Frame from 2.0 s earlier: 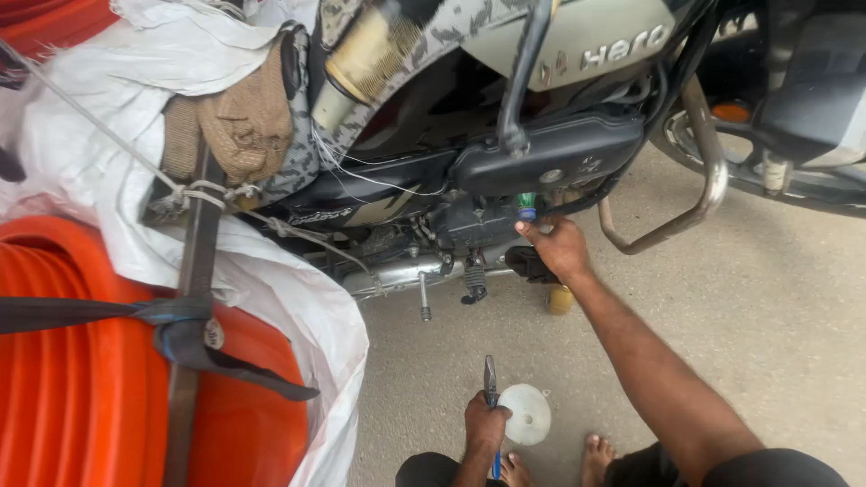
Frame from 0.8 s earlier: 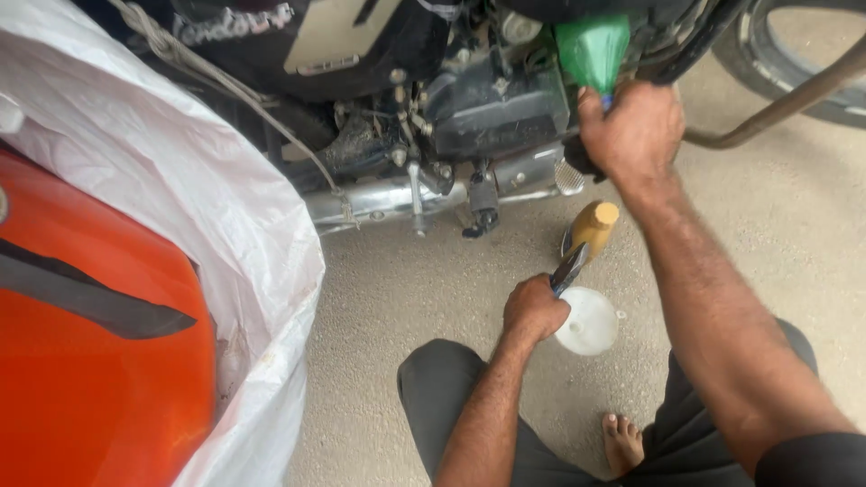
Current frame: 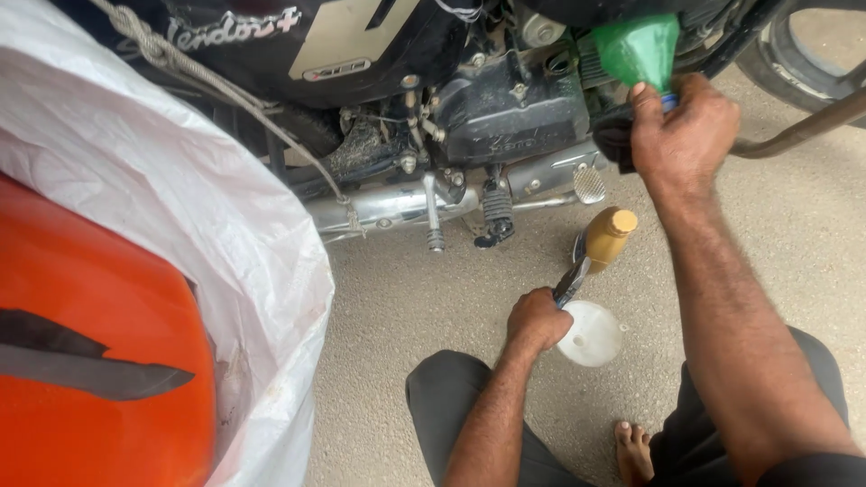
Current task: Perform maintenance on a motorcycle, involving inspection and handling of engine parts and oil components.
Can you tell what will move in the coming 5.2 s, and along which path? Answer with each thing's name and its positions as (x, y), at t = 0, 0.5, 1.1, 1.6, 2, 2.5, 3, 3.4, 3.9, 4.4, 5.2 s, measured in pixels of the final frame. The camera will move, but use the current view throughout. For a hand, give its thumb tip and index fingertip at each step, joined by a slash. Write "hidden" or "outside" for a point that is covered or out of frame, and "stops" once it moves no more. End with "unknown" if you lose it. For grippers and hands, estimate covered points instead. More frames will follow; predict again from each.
green plastic bottle with blue cap: (639, 51) (622, 52) (588, 38) (580, 35) (605, 63) stops
blue-handled pliers: (570, 285) (553, 287) (544, 279) (549, 282) (532, 283) (555, 304) (573, 348) (535, 330) (507, 307) (597, 444) (597, 444)
white plastic funnel: (589, 334) (589, 334) (589, 334) (589, 334) (589, 334) (589, 334) (542, 282) (531, 285) (555, 289) (533, 290) (506, 310)
black cloth rag: (614, 141) (605, 148) (563, 123) (553, 120) (608, 252) (593, 351) (559, 319) (551, 300) (568, 318) (550, 312) (645, 312)
left hand: (557, 321)/(555, 309) (559, 316)/(557, 302) (560, 315)/(559, 305) (560, 314)/(558, 302) (539, 306)/(536, 294) (517, 308)/(512, 295) (510, 307)/(487, 304) (500, 315)/(480, 316) (499, 318)/(479, 309) (507, 281)/(478, 285) (521, 320)/(481, 272)
right hand: (648, 91)/(665, 87) (616, 95)/(684, 47) (581, 62)/(618, 38) (565, 67)/(613, 24) (608, 207)/(624, 183) (561, 320)/(584, 299) (560, 279)/(565, 273) (552, 286)/(549, 274) (576, 287)/(573, 281) (556, 291)/(548, 281) (673, 287)/(668, 280)

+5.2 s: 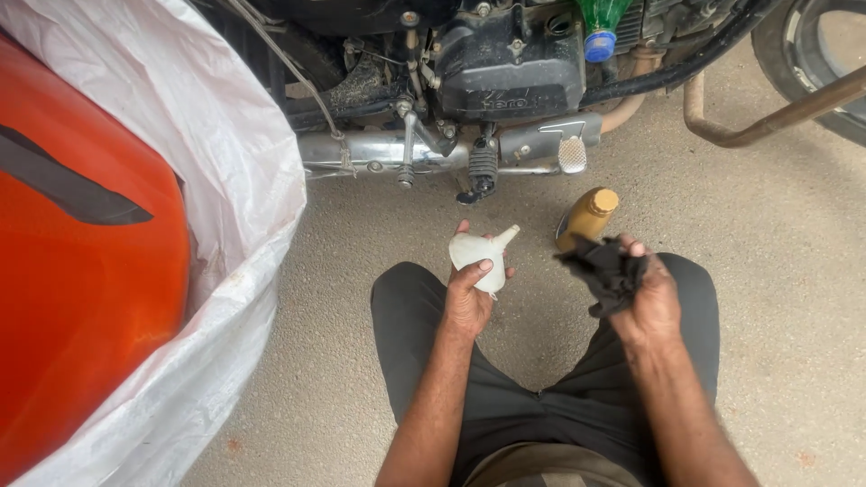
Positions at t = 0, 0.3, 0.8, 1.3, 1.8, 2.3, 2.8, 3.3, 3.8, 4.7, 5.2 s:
white plastic funnel: (479, 258) (498, 264) (511, 270) (485, 314) (533, 294) (534, 299) (559, 299) (547, 294) (665, 295) (722, 281) (744, 303)
black cloth rag: (604, 272) (526, 260) (584, 258) (506, 307) (559, 303) (548, 316) (629, 242) (574, 231) (529, 298) (547, 270) (550, 332)
left hand: (488, 264)/(464, 225) (501, 283)/(485, 228) (510, 303)/(472, 251) (490, 278)/(502, 280) (523, 364)/(473, 252) (539, 300)/(479, 242) (543, 291)/(507, 245) (475, 266)/(495, 217) (516, 281)/(554, 225) (575, 286)/(563, 210) (584, 296)/(569, 231)
right hand: (631, 248)/(630, 246) (531, 275)/(530, 234) (603, 242)/(584, 233) (534, 321)/(511, 294) (549, 297)/(534, 287) (529, 317)/(535, 291) (635, 260)/(615, 240) (582, 263)/(577, 236) (533, 328)/(533, 326) (533, 295)/(516, 282) (553, 339)/(550, 332)

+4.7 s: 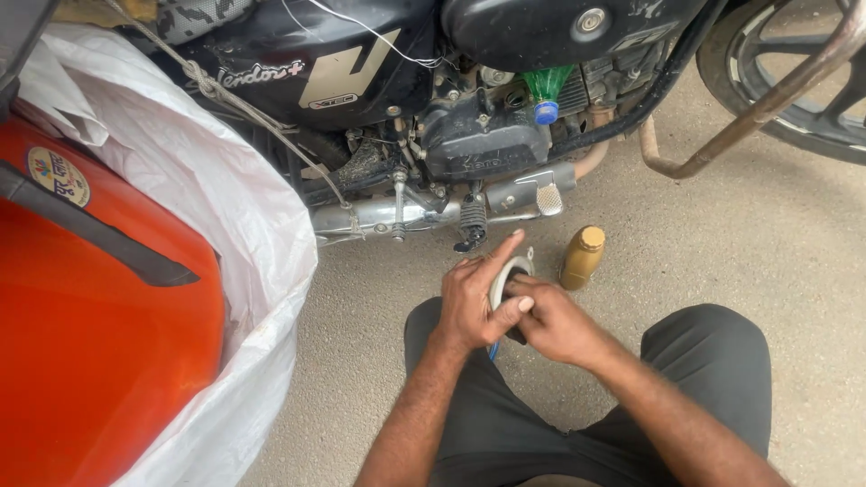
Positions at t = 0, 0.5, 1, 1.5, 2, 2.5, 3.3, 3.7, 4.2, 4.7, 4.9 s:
white plastic funnel: (507, 280) (524, 296) (542, 301) (575, 291) (408, 168) (429, 169) (448, 210) (449, 209) (445, 188) stops
black cloth rag: (516, 287) (536, 345) (533, 308) (610, 318) (854, 44) (863, 43) (801, 96) (817, 76) (842, 42) (823, 61) (798, 77)
left hand: (529, 298)/(517, 232) (545, 306)/(529, 250) (572, 316)/(542, 244) (608, 322)/(580, 241) (375, 159)/(343, 109) (420, 152)/(418, 102) (470, 202)/(466, 149) (464, 191)/(475, 151) (443, 171)/(470, 137) (447, 175)/(470, 140) (450, 175)/(471, 143)
right hand: (505, 310)/(490, 300) (539, 351)/(537, 344) (546, 346)/(541, 336) (604, 309)/(555, 295) outside (794, 72)/(818, 41) (812, 95)/(800, 95) unknown

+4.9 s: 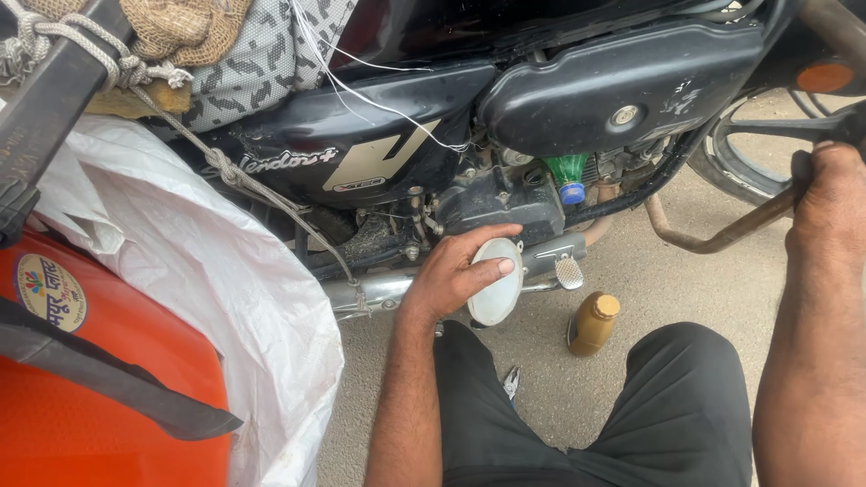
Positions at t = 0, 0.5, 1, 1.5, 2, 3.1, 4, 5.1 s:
white plastic funnel: (494, 281) (492, 272) (486, 260) (487, 265) (490, 270) (489, 264) (481, 250) (485, 250)
black cloth rag: (807, 165) (577, 273) (540, 171) hidden hidden (578, 251) (542, 194) (549, 181)
left hand: (507, 268)/(516, 229) (496, 256)/(505, 213) (481, 243)/(481, 197) (487, 246)/(481, 197) (488, 252)/(475, 198) (485, 246)/(471, 191) (468, 234)/(452, 180) (474, 237)/(457, 179)
right hand: (821, 158)/(808, 149) (578, 285)/(590, 271) (495, 202)/(521, 181) (507, 198)/(517, 200) (512, 198)/(522, 198) (592, 259)/(600, 256) (538, 239)/(534, 219) (558, 226)/(543, 180)

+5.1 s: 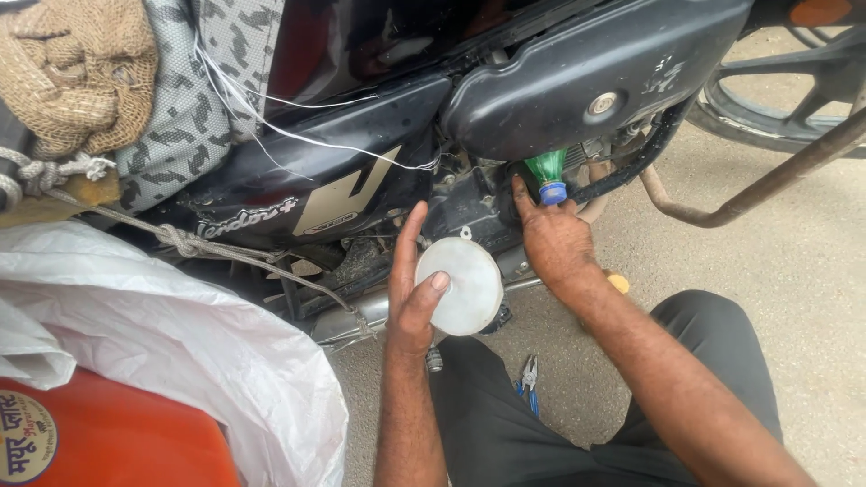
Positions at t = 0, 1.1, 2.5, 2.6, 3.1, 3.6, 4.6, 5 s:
white plastic funnel: (459, 285) (469, 303) (441, 286) (438, 286) (438, 285) (433, 282) (466, 329) (456, 320)
black cloth rag: (525, 183) (566, 243) (492, 181) (492, 180) (570, 234) (549, 331) (446, 246) (481, 278)
left hand: (441, 280)/(420, 208) (458, 297)/(430, 214) (427, 278)/(395, 209) (424, 279)/(392, 209) (428, 283)/(400, 209) (418, 276)/(395, 207) (453, 309)/(464, 262) (447, 301)/(450, 240)
right hand: (541, 229)/(518, 181) (540, 242)/(528, 181) (490, 222)/(481, 188) (499, 225)/(484, 185) (581, 203)/(572, 203) (612, 347)/(538, 335) (467, 270)/(442, 250) (495, 284)/(486, 247)

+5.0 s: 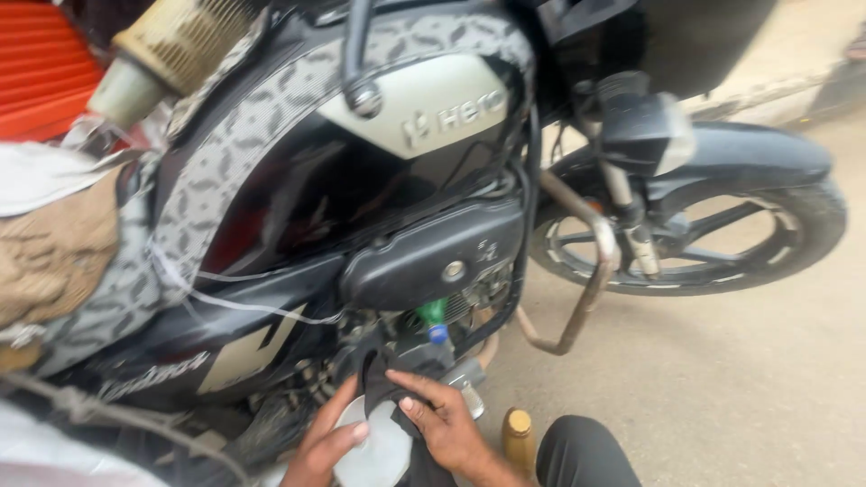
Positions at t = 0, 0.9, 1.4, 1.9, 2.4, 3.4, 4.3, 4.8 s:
white plastic funnel: (372, 446) (376, 439) (379, 431) (388, 433) (388, 435) (416, 433) (401, 438) (383, 444)
black cloth rag: (390, 399) (573, 266) (578, 257) (581, 252) (581, 265) (570, 280) (589, 359) (524, 221)
left hand: (359, 424)/(366, 372) (360, 434)/(366, 367) (366, 425)/(363, 360) (379, 423)/(371, 365) (380, 426)/(364, 367) (409, 407)/(416, 370) (392, 414)/(403, 375) (377, 415)/(398, 382)
right hand: (401, 403)/(392, 371) (564, 246)/(589, 216) (566, 234)/(591, 207) (573, 242)/(595, 221) (574, 253)/(599, 228) (570, 265)/(595, 253) (579, 340)/(602, 338) unknown

